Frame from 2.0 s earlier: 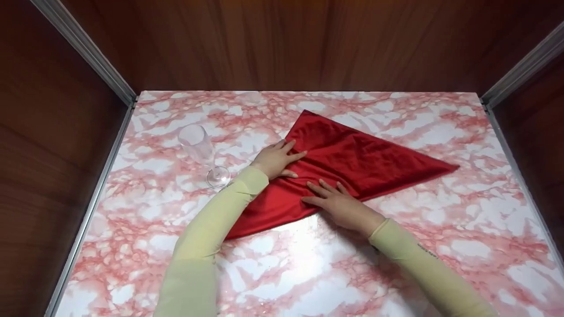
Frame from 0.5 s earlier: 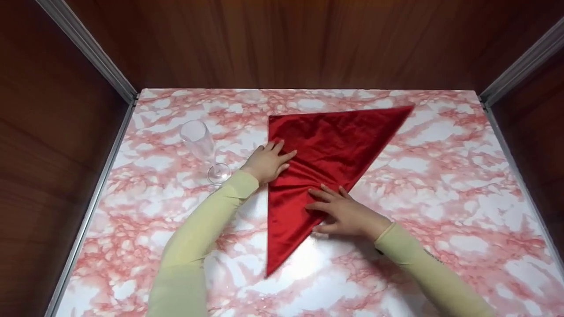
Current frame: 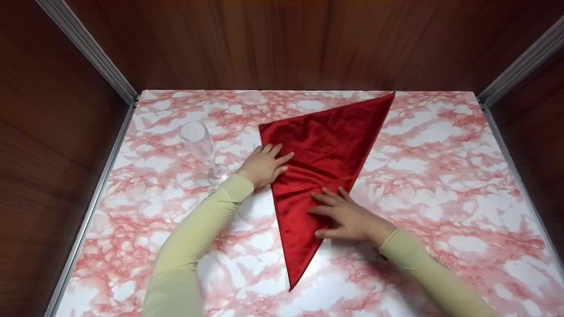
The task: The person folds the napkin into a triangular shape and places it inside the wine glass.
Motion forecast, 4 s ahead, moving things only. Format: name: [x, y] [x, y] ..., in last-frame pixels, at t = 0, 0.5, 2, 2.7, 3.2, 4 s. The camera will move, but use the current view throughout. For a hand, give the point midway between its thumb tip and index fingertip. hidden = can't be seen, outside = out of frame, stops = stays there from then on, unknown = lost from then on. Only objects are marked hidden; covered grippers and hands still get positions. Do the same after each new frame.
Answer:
left hand: [295, 158] [306, 144] [281, 146] [277, 149] [276, 160] [283, 199]

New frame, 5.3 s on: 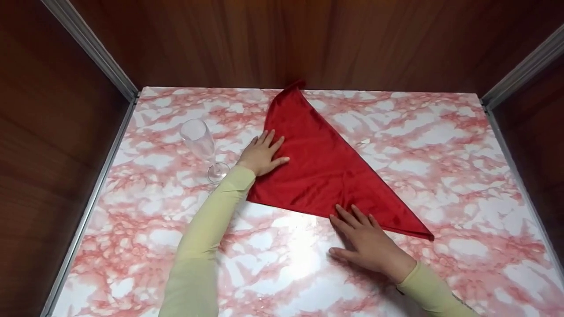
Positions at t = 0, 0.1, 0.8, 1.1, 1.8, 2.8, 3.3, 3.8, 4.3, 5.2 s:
red satin napkin: [323, 173] [323, 173] [323, 174] [328, 175] [337, 171] stops
left hand: [290, 146] [291, 146] [288, 160] [293, 176] [308, 206] [301, 205] unknown

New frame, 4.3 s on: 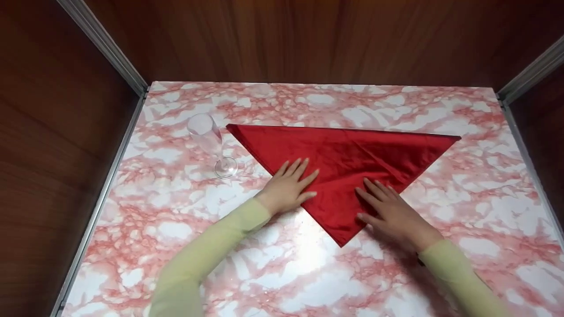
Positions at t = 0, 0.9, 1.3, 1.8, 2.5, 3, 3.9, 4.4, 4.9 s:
right hand: [361, 200] [340, 149] [363, 145] [401, 141] [434, 142] [418, 155] [377, 204] [363, 234] [354, 241]

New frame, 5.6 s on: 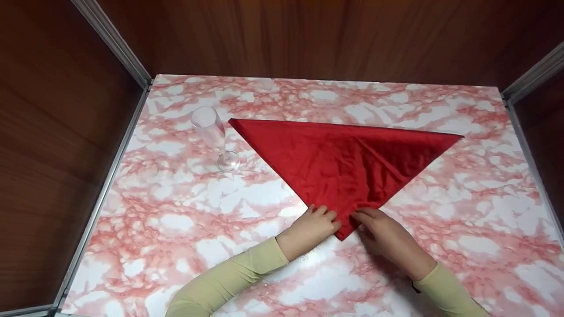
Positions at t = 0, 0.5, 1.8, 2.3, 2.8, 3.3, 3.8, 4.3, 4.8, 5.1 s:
red satin napkin: [345, 166] [340, 155] stops
left hand: [335, 224] [332, 212] [337, 210] [337, 209] [341, 210] [343, 211] [340, 205] [341, 201] stops
right hand: [359, 219] [356, 208] [346, 210] [350, 205] stops

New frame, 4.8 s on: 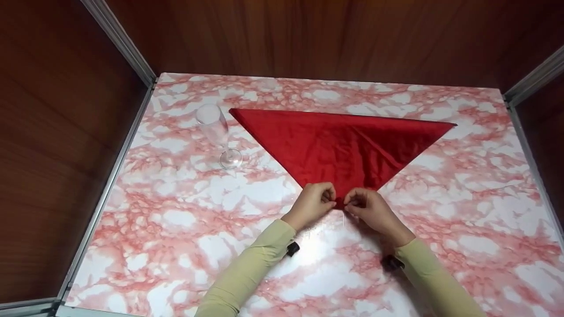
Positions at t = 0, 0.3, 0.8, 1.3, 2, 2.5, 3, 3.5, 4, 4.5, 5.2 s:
left hand: [338, 199] [340, 198] [337, 199] [337, 197] [338, 198] [342, 196] [341, 192] [339, 188] [340, 187] [338, 185] [335, 187]
right hand: [349, 203] [348, 202] [347, 201] [348, 200] [348, 199] [349, 198] [347, 191] stops

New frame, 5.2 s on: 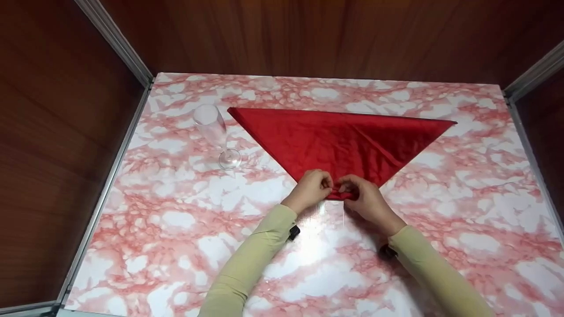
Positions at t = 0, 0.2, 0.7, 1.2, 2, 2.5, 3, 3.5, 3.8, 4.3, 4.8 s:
left hand: [335, 186] [338, 186] [340, 188] [342, 181] [339, 176] [340, 178] [342, 179] [341, 175] [342, 172] [342, 170] [337, 171]
right hand: [346, 189] [347, 186] [348, 183] [351, 181] [347, 182] [348, 179] [349, 178] [349, 177] [349, 175] stops

